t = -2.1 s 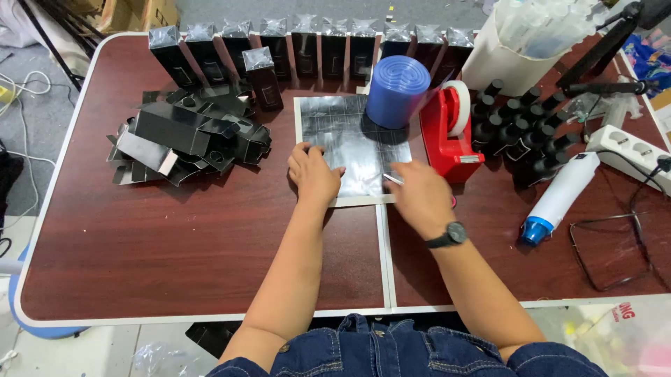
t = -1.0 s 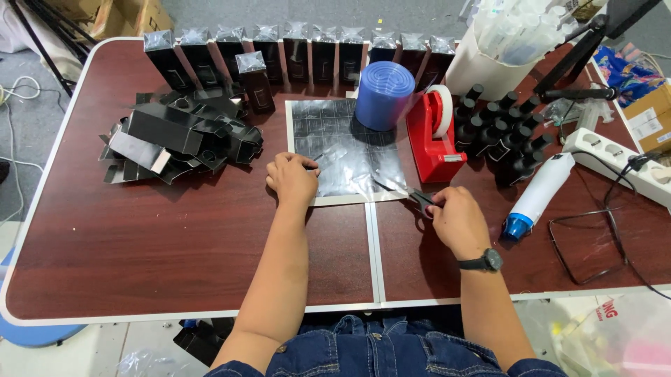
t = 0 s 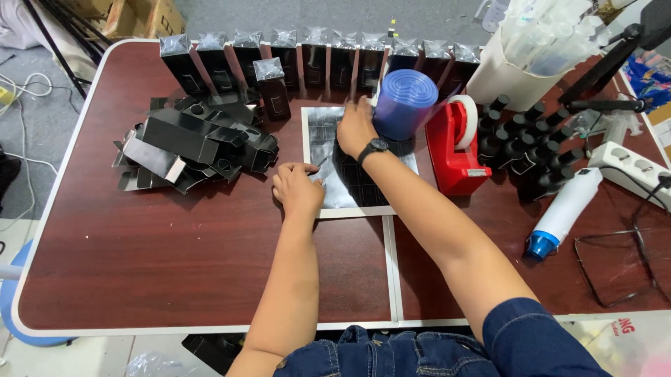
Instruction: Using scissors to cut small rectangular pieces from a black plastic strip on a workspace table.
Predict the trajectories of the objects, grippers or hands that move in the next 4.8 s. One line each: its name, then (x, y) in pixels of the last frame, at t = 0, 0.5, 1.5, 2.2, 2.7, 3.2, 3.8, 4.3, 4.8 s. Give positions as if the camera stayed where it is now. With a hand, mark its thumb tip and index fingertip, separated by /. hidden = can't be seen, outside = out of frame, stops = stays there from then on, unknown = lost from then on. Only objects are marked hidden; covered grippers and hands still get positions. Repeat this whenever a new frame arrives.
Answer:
scissors with black and red handles: hidden hidden hidden hidden hidden hidden hidden (422, 203) (440, 189)
black plastic label strip: (326, 164) (322, 163) (323, 162) (317, 157) (318, 148) (315, 148) (293, 107) (392, 112) (391, 129)
left hand: (320, 182)/(315, 174) (320, 181)/(307, 165) (314, 181)/(301, 168) (310, 177)/(299, 170) (309, 170)/(302, 169) (310, 167)/(304, 168) (287, 153)/(276, 140) (367, 148)/(365, 141) (381, 151)/(359, 135)
right hand: (339, 120)/(353, 99) (331, 109)/(337, 98) (341, 96)/(344, 97) (338, 94)/(340, 98) (342, 96)/(345, 103) (330, 99)/(336, 96) (384, 196)/(379, 185) (436, 220)/(444, 211) (442, 216)/(440, 215)

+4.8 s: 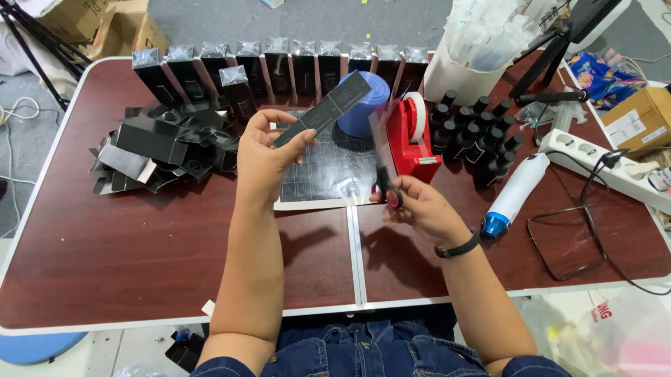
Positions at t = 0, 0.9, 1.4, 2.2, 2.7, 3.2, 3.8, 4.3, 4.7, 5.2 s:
scissors with black and red handles: (383, 170) (405, 149) (395, 152) (335, 174) (332, 176) (335, 176) (335, 175) (337, 173) stops
black plastic label strip: (323, 112) (335, 149) (328, 146) (297, 141) (312, 145) (315, 145) (314, 146) (317, 146) stops
left hand: (314, 131)/(296, 119) (323, 146)/(316, 142) (335, 149)/(339, 156) (305, 145)/(311, 141) (315, 158)/(324, 162) (322, 155)/(332, 154) (323, 153)/(331, 151) (325, 154)/(331, 153) (327, 152)/(334, 152) (327, 160)/(332, 159)
right hand: (386, 193)/(385, 194) (371, 154)/(383, 153) (363, 158)/(374, 158) (318, 193)/(331, 185) (320, 196)/(335, 189) (326, 193)/(337, 189) (326, 194)/(336, 188) (327, 192)/(334, 187) (328, 192)/(335, 185) (333, 192)/(337, 181)

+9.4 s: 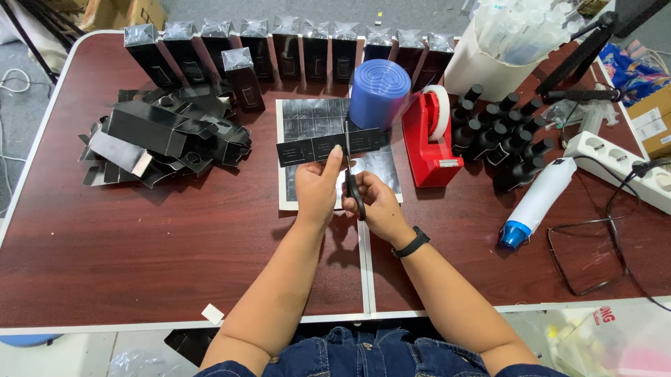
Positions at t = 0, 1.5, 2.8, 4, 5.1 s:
scissors with black and red handles: (349, 173) (349, 173) (348, 174) (344, 193) (417, 150)
black plastic label strip: (328, 147) (328, 147) (325, 147) (267, 140) (318, 148)
small black rectangular label piece: hidden hidden hidden (309, 131) (380, 155)
left hand: (333, 163)/(336, 157) (332, 163)/(335, 158) (332, 160)/(332, 152) (296, 143)/(295, 141) (328, 168)/(315, 161)
right hand: (339, 201)/(346, 189) (337, 201)/(345, 191) (337, 200)/(348, 193) (331, 202)/(345, 196) (382, 159)/(398, 162)

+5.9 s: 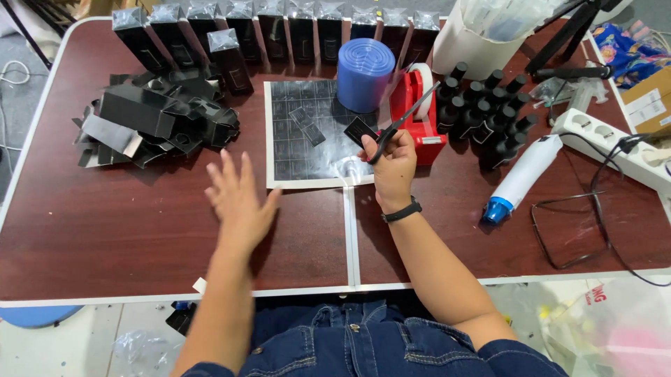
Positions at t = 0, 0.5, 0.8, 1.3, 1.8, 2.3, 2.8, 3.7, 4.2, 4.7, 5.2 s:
scissors with black and red handles: (396, 125) (392, 124) (387, 108) (382, 28) (352, 45) (340, 57) (311, 74) stops
small black rectangular label piece: (361, 132) (350, 136) (339, 129) (322, 53) (310, 59) (280, 44) (282, 38) (287, 43) (289, 42) (291, 45) (290, 47)
left hand: (279, 194)/(250, 161) (148, 313)/(141, 294) (224, 186)/(236, 166) (316, 56)/(311, 54) (303, 57)/(303, 56) (285, 46)/(282, 47) (287, 43)/(285, 51) (291, 46)/(288, 54) (296, 47)/(291, 55) stops
right hand: (363, 136)/(379, 137) (354, 142)/(370, 145) (343, 129)/(358, 121) (334, 56)/(352, 52) (315, 72)/(336, 68) (313, 87)/(330, 84) (297, 115)/(306, 102) (300, 119)/(307, 104) stops

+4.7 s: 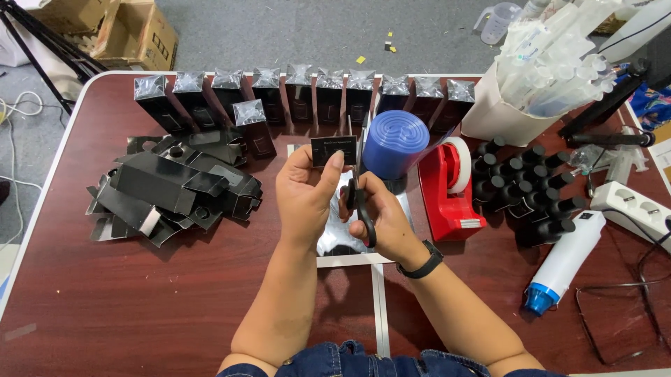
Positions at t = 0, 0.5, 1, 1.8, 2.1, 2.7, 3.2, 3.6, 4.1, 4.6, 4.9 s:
right hand: (347, 233)/(347, 200) (349, 237)/(347, 203) (351, 238)/(347, 203) (350, 236)/(347, 201) (346, 234)/(347, 202) (341, 230)/(348, 203) (338, 229)/(348, 204) (338, 226)/(349, 203) stops

